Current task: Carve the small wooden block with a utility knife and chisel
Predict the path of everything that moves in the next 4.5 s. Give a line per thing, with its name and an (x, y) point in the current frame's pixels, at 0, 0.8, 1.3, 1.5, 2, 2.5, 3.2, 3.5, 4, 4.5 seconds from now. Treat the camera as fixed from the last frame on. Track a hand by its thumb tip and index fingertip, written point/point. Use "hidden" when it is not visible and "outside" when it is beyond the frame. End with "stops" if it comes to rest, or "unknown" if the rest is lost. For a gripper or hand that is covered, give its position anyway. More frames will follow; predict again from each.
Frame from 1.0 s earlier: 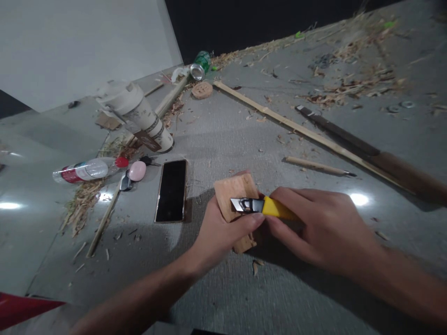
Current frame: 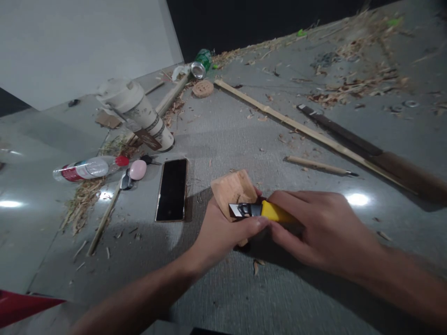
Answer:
left hand: (272, 220)/(259, 194) (270, 216)/(258, 198) (262, 205)/(255, 197) (261, 203)/(254, 197) (266, 216)/(255, 199) (271, 220)/(259, 199) (265, 211)/(259, 202) (263, 209)/(254, 201) (260, 206)/(252, 198) (266, 212)/(254, 199)
right hand: (270, 218)/(281, 224) (268, 217)/(281, 221) (262, 216)/(276, 222) (264, 216)/(277, 222) (267, 218)/(276, 221) (267, 218)/(276, 224) (263, 222)/(272, 227) (264, 222)/(270, 227) (264, 219)/(273, 227) (264, 220)/(275, 225)

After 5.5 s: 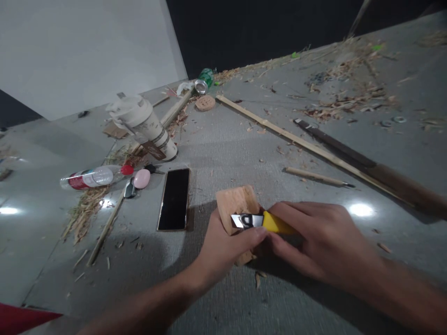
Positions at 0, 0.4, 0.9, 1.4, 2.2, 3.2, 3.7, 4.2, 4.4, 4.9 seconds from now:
small wooden block: (237, 210) (238, 211) (233, 208) (236, 209) (237, 208) (233, 206) (230, 206) (228, 207) (228, 207) (232, 208)
left hand: (270, 229)/(262, 220) (271, 224)/(259, 221) (265, 221)/(258, 210) (273, 234)/(261, 210) (276, 236)/(261, 208) (266, 219)/(255, 207) (261, 217)/(254, 208) (260, 214)/(251, 207) (260, 214)/(251, 208) (266, 221)/(255, 209)

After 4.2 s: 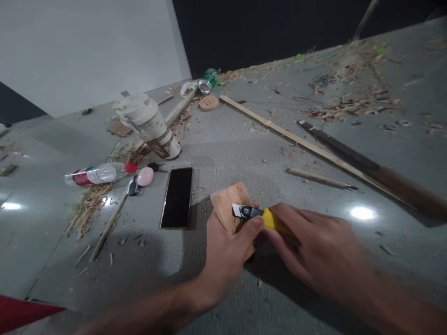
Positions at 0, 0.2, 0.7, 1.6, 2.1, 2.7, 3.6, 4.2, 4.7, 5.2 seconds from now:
left hand: (264, 213)/(255, 207) (264, 213)/(255, 208) (270, 220)/(258, 209) (270, 223)/(263, 212) (270, 221)/(262, 211) (272, 222)/(262, 216) (269, 217)/(259, 214) (261, 214)/(255, 213) (268, 220)/(259, 213) (265, 214)/(259, 214)

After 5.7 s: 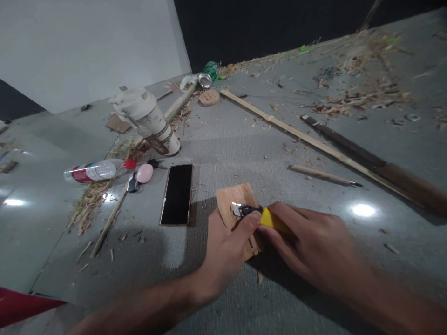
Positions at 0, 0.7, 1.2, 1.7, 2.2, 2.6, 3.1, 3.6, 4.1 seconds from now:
small wooden block: (235, 209) (241, 209) (241, 210) (240, 210) (242, 210) (242, 213) stops
yellow utility knife: (267, 218) (274, 217) (274, 217) (273, 217) (275, 218) (274, 214) stops
left hand: (262, 210)/(259, 210) (271, 220)/(262, 202) (270, 221)/(262, 201) (270, 219)/(263, 208) (272, 221)/(262, 216) (269, 222)/(242, 181) (263, 214)/(248, 205) (262, 215)/(248, 203) (256, 215)/(250, 209)
right hand: (264, 226)/(279, 234) (269, 226)/(284, 228) (268, 225)/(282, 230) (266, 226)/(281, 234) (270, 224)/(282, 227) (271, 222)/(284, 223) (273, 219)/(282, 218) (271, 218)/(282, 217) (273, 221)/(282, 219)

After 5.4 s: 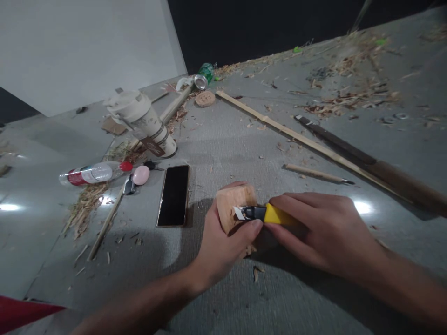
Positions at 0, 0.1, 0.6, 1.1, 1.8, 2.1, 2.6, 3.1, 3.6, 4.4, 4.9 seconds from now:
left hand: (263, 220)/(244, 189) (263, 218)/(243, 189) (262, 218)/(246, 191) (261, 219)/(245, 194) (262, 215)/(247, 196) (259, 213)/(246, 199) (258, 212)/(239, 185) (261, 219)/(248, 197) (268, 223)/(254, 200) (267, 216)/(257, 206) (260, 213)/(250, 207)
right hand: (269, 222)/(275, 218) (269, 222)/(274, 217) (268, 214)/(276, 211) (266, 221)/(271, 217) (265, 222)/(280, 227) (261, 222)/(277, 226) (263, 217)/(276, 220) (264, 221)/(276, 223) (266, 223)/(274, 226) (265, 223)/(277, 224) (260, 226)/(279, 230)

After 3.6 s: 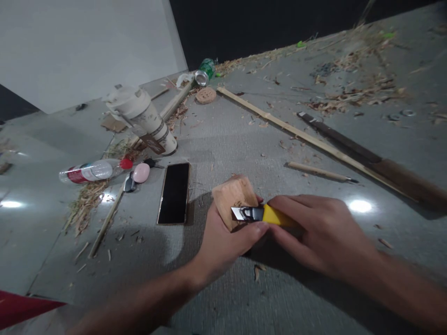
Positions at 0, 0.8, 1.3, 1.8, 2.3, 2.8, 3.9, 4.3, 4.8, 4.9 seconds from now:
left hand: (270, 222)/(255, 198) (269, 215)/(258, 205) (262, 211)/(251, 205) (264, 217)/(255, 207) (270, 224)/(260, 208) (271, 223)/(259, 206) (258, 211)/(254, 207) (258, 208)/(249, 211) stops
right hand: (268, 222)/(276, 224) (267, 222)/(279, 223) (262, 225)/(281, 229) (266, 226)/(275, 226) (269, 225)/(279, 224) (268, 225)/(281, 226) (258, 224)/(280, 235) (260, 221)/(281, 228) (263, 218)/(281, 225) (262, 219)/(281, 224)

